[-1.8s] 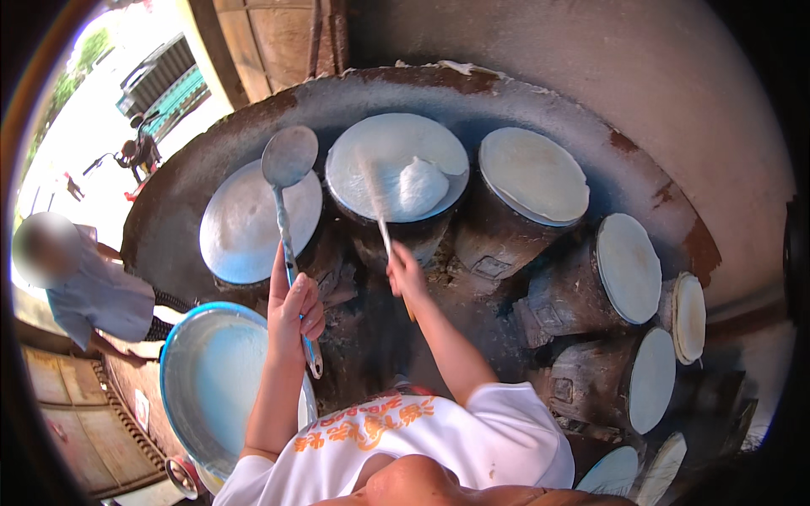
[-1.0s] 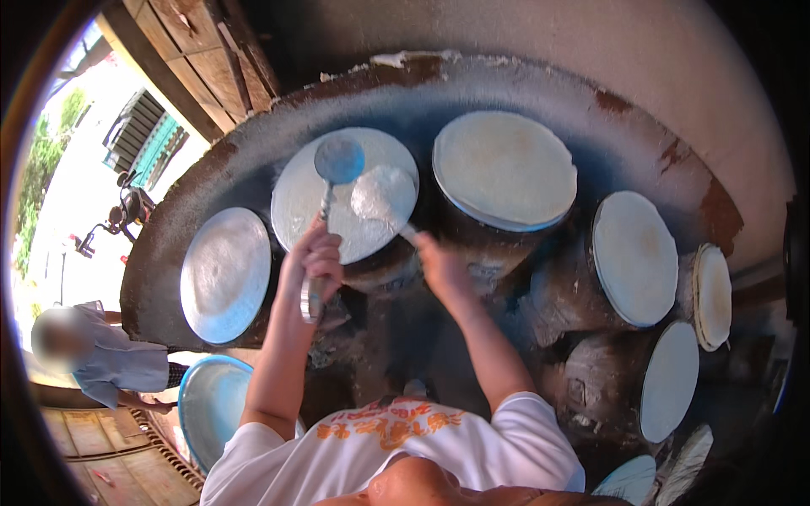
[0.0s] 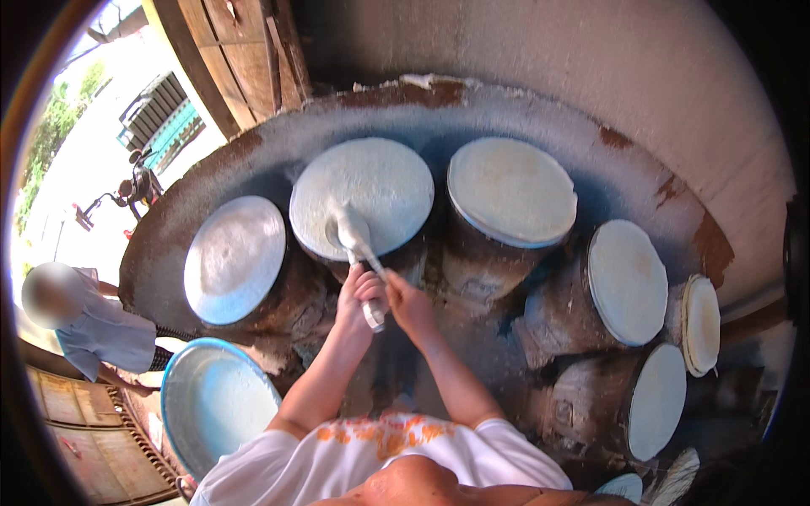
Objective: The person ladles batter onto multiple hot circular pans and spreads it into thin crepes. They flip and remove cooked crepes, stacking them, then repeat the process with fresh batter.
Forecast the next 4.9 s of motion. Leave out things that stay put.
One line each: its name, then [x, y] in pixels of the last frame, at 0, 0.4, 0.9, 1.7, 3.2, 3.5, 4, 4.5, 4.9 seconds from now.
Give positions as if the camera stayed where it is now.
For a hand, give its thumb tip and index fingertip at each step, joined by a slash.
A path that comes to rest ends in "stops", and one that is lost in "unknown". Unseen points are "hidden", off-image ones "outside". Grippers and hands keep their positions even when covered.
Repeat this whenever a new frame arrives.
metal ladle with blue handle: [356, 263] [237, 234] [243, 241] [220, 247] [178, 406] [185, 313] [183, 323] [180, 337] [208, 327]
long flat spatula with wooden handle: [371, 257] [354, 262] [290, 249] [274, 241] [234, 247] [233, 214] [210, 251] [249, 263] [250, 245]
left hand: [355, 260]/[353, 278] [233, 238]/[227, 262] [238, 246]/[234, 263] [229, 256]/[223, 245] [185, 422]/[193, 428] [194, 333]/[189, 324] [194, 335]/[186, 331] [192, 344]/[186, 339] [221, 332]/[212, 330]
right hand: [388, 289]/[388, 275] [389, 300]/[392, 283] [304, 287]/[304, 266] [293, 279]/[285, 264] [264, 259]/[254, 256] [273, 230]/[261, 228] [257, 238]/[247, 239] [292, 231]/[277, 237] [300, 241]/[285, 241]

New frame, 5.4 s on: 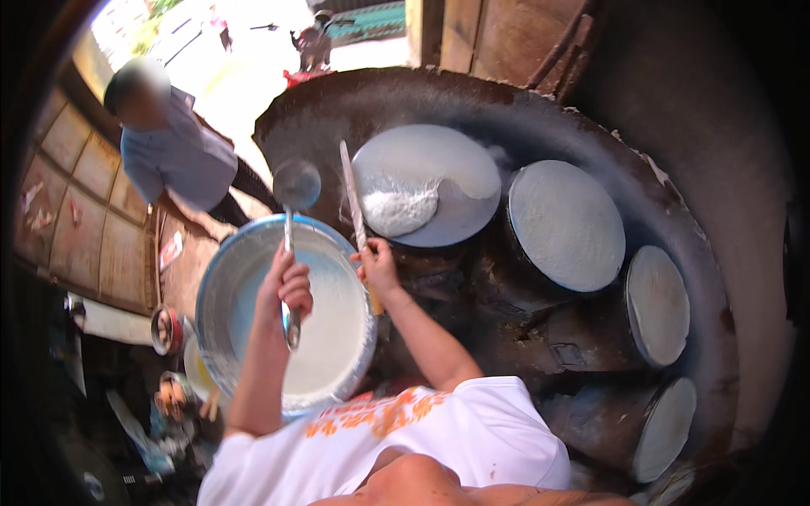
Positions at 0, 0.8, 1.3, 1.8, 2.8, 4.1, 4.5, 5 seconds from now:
metal ladle with blue handle: [289, 240] [295, 259] [407, 204] [432, 193] [340, 231] hidden hidden hidden
long flat spatula with wooden handle: [357, 221] [443, 268] [483, 255] [484, 223] [446, 244] [705, 282] [731, 260] [690, 462]
thin round crepe: [658, 305] [658, 305] [658, 305] [658, 305] [658, 305] [656, 300] [677, 288] [666, 429]
left hand: [286, 256]/[290, 236] [293, 281]/[298, 259] [399, 233]/[401, 209] [427, 199]/[430, 196] [327, 247]/[324, 277] [632, 317]/[638, 316] [650, 274]/[657, 274] [652, 425]/[657, 427]
right hand: [368, 254]/[371, 248] [444, 296]/[446, 282] [489, 288]/[483, 278] [502, 260]/[504, 248] [459, 274]/[458, 262] [687, 333]/[690, 333] [718, 306]/[719, 304] [656, 473]/[653, 478]

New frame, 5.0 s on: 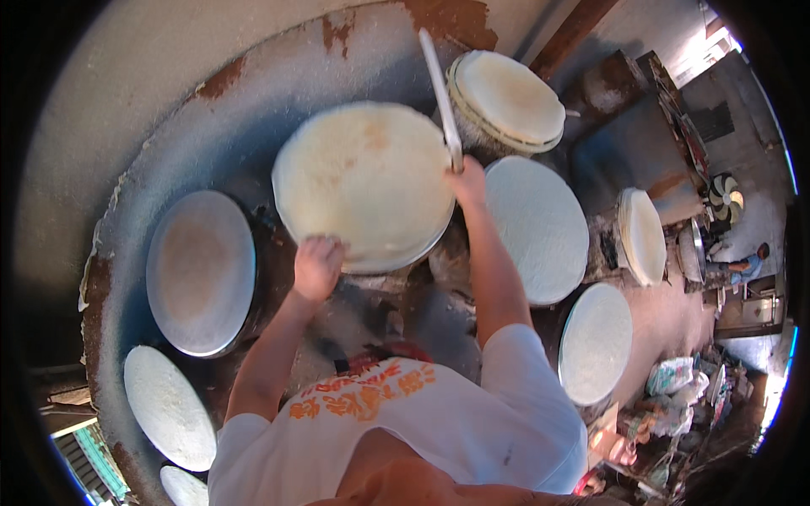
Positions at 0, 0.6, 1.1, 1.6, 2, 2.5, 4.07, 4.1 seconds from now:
long flat spatula with wooden handle: [442, 99] [463, 116] [468, 73] [576, 81] [576, 115] [514, 123] outside outside
thin round crepe: [364, 183] [379, 179] [422, 103] hidden hidden hidden hidden hidden
thin round crepe: hidden hidden [402, 120] [506, 53] [511, 100] [518, 104] stops
left hand: [339, 262]/[342, 252] [356, 255]/[360, 247] [363, 99]/[361, 89] [558, 3]/outside [504, 79]/[513, 73] [359, 373]/[344, 366] outside outside
right hand: [444, 171]/[454, 170] [466, 181]/[477, 184] [476, 116]/[464, 122] [533, 104]/[543, 112] [545, 136]/[548, 138] [512, 165]/[509, 167] outside outside

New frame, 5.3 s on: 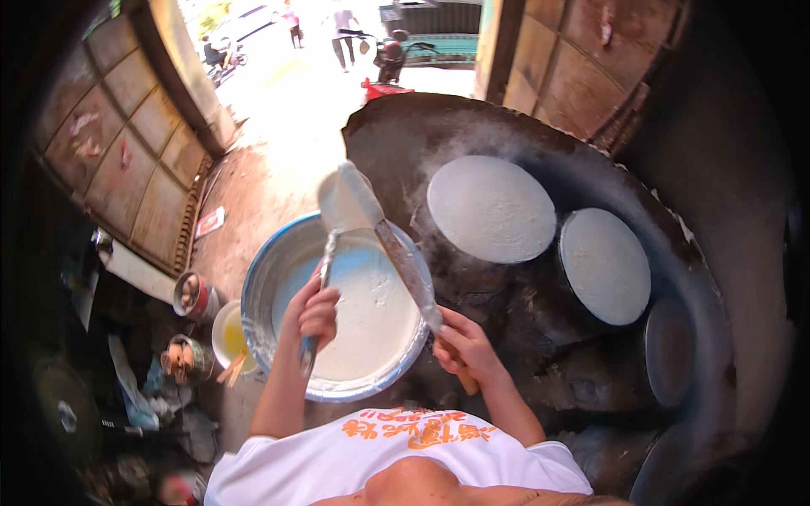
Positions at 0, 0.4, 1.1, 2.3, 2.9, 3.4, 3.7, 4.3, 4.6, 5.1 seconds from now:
metal ladle with blue handle: [329, 253] [411, 252] [698, 375] [688, 345] [688, 325] [673, 303] [668, 301] [665, 308] [665, 312] [654, 317]
long flat spatula with wooden handle: [408, 272] [464, 306] [651, 428] [680, 384] [677, 370] [675, 362] [675, 359] [676, 353] [682, 343] [673, 350]
left hand: [316, 274]/[322, 267] [398, 258]/[383, 273] [694, 364]/[693, 368] [677, 339]/[688, 342] [671, 324]/[681, 323] [659, 307]/[670, 305] [656, 306]/[667, 300] [655, 324]/[662, 308] [655, 330]/[660, 313] [644, 338]/[650, 319]
right hand: [442, 326]/[428, 306] [480, 357]/[469, 341] [625, 437]/[633, 434] [652, 389]/[658, 389] [649, 381]/[659, 376] [653, 385]/[663, 380] [647, 381]/[658, 376] [661, 394]/[668, 383] [668, 376]/[671, 367] [669, 383]/[671, 373]

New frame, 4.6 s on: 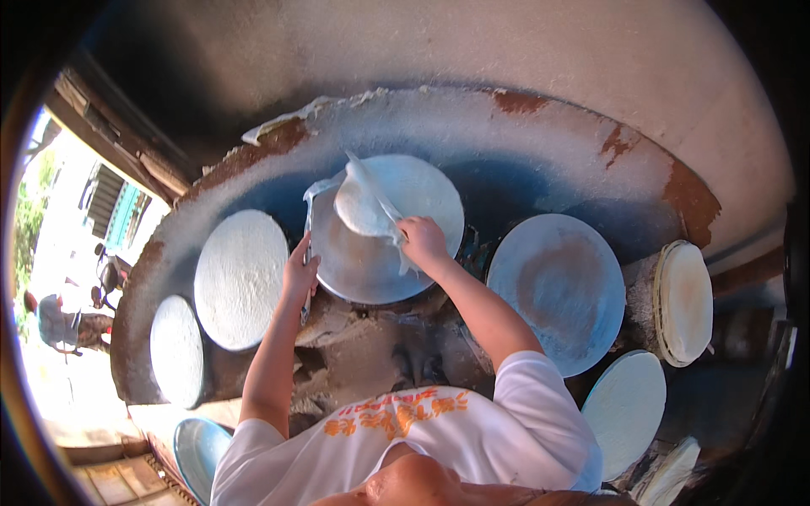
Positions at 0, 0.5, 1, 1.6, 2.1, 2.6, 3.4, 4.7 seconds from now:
metal ladle with blue handle: [309, 230] [296, 262] [308, 292] [326, 304] [262, 263] [195, 301] [274, 295] [348, 326]
long flat spatula with wooden handle: [380, 200] [374, 227] [372, 233] [399, 258] [347, 271] [346, 294] [390, 292] [378, 296]
left hand: [319, 259]/[310, 236] [309, 293]/[297, 267] [320, 332]/[307, 305] [340, 351]/[327, 325] [278, 311]/[265, 271] [216, 347]/[204, 301] [294, 340]/[282, 296] [346, 317]/[338, 329]
right hand: [413, 241]/[403, 230] [422, 245]/[408, 237] [435, 241]/[418, 231] [463, 272]/[445, 260] [362, 321]/[364, 302] [341, 309]/[351, 303] [404, 345]/[408, 331] [398, 342]/[402, 327]

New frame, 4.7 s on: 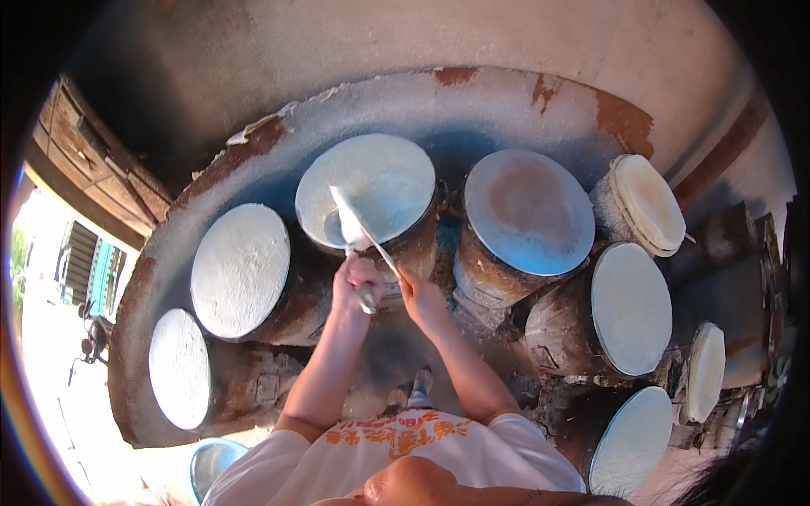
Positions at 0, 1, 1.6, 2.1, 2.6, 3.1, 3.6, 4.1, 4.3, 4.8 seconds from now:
metal ladle with blue handle: [353, 257] [520, 166] [567, 204] [539, 177] [507, 164] [488, 164] [473, 184] [469, 191] [458, 206] [471, 255]
long flat spatula with wooden handle: [372, 240] [555, 264] [579, 241] [565, 234] [570, 214] [553, 203] [558, 189] [533, 178] [522, 212] [520, 210]
left hand: [350, 250]/[345, 262] [496, 171]/[476, 194] [561, 204]/[553, 211] [535, 181]/[539, 177] [504, 171]/[508, 166] [476, 176]/[486, 170] [471, 203]/[470, 185] [485, 214]/[457, 193] [478, 233]/[449, 209] [483, 283]/[462, 257]
right hand: [400, 279]/[400, 267] [535, 330]/[545, 315] [544, 289]/[561, 276] [540, 284]/[553, 266] [553, 267]/[557, 251] [556, 256]/[557, 239] [576, 230]/[570, 216] [563, 216]/[556, 209] [561, 232]/[554, 228] [566, 230]/[557, 223]

